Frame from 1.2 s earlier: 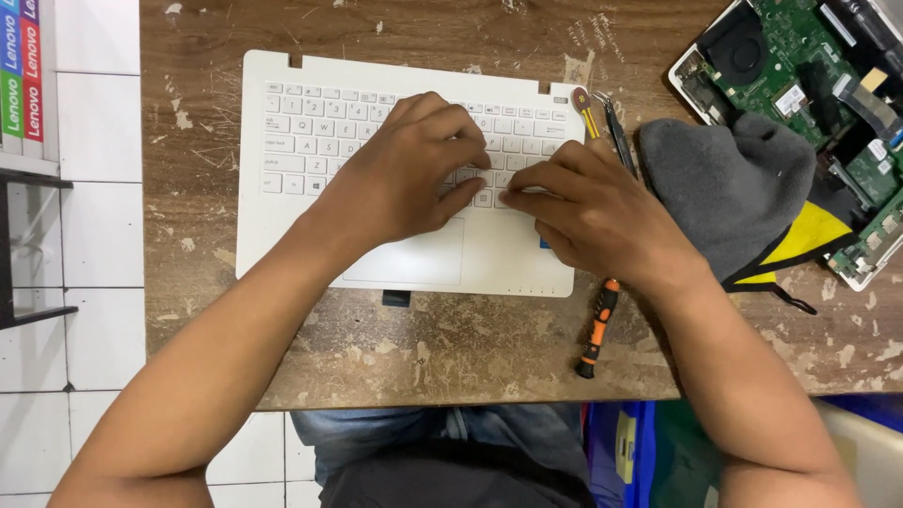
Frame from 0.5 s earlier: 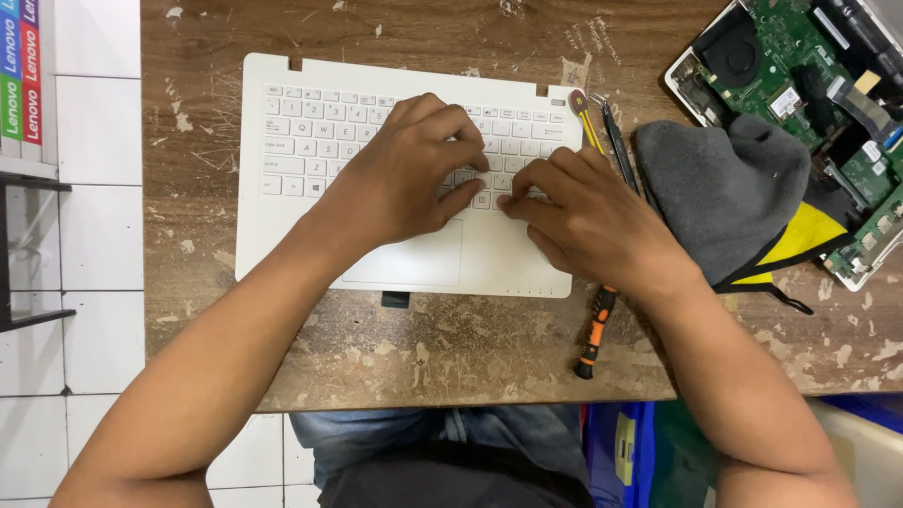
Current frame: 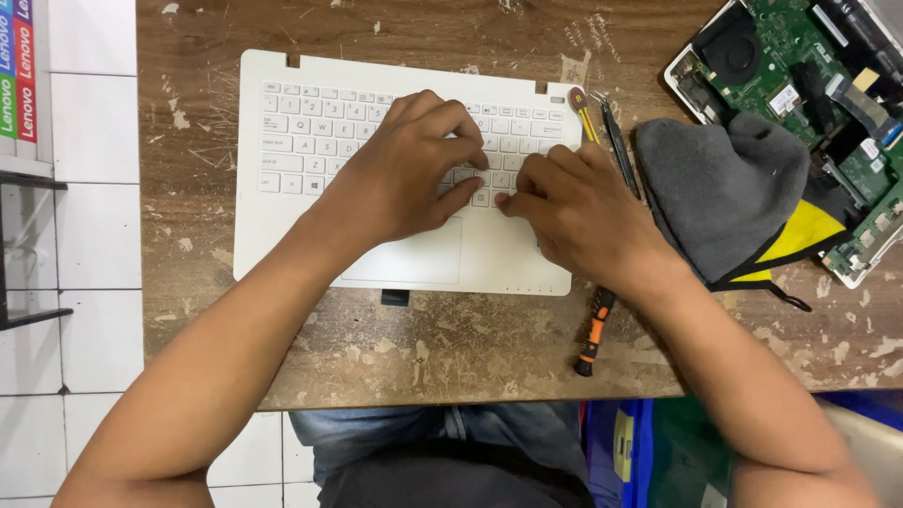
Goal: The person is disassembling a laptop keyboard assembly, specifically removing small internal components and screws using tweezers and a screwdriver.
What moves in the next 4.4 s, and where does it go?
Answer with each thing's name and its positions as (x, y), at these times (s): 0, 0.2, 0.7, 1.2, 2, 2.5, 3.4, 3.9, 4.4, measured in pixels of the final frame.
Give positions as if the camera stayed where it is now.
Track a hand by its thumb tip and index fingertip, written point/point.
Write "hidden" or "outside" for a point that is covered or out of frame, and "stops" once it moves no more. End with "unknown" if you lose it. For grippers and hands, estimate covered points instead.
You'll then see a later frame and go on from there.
left hand: (477, 184)/(482, 169) (480, 199)/(480, 172) (488, 205)/(473, 199) (484, 208)/(477, 202) (482, 209)/(479, 191) (480, 207)/(479, 194) (469, 229)/(462, 197) (471, 224)/(463, 195) (469, 219)/(464, 193)
right hand: (514, 201)/(514, 208) (527, 204)/(505, 208) (537, 184)/(504, 185) (534, 207)/(508, 209) (505, 204)/(505, 198) (504, 206)/(506, 198) (498, 204)/(496, 190) (495, 206)/(487, 193) (495, 212)/(489, 190)

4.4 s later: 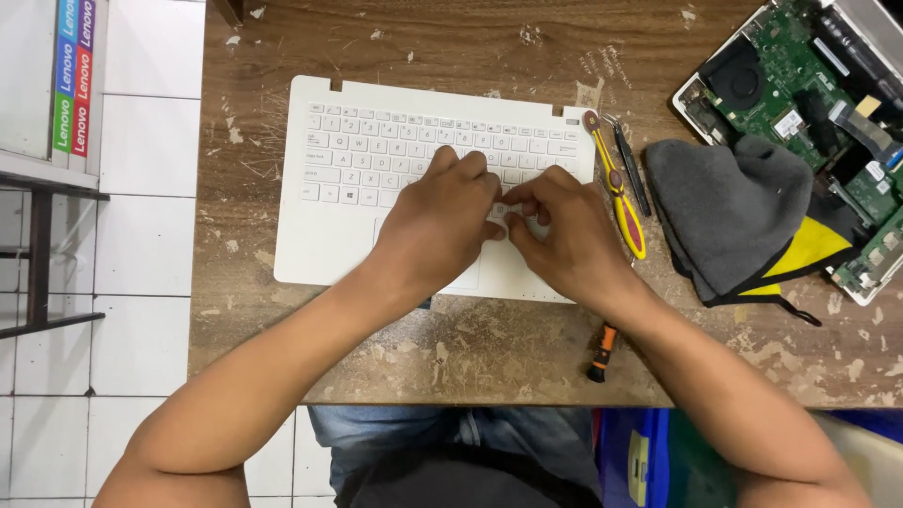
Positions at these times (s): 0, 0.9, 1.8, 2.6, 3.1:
right hand: (513, 223)/(508, 203) (514, 216)/(504, 208) (514, 204)/(516, 212) (522, 206)/(525, 217) (517, 201)/(522, 216)

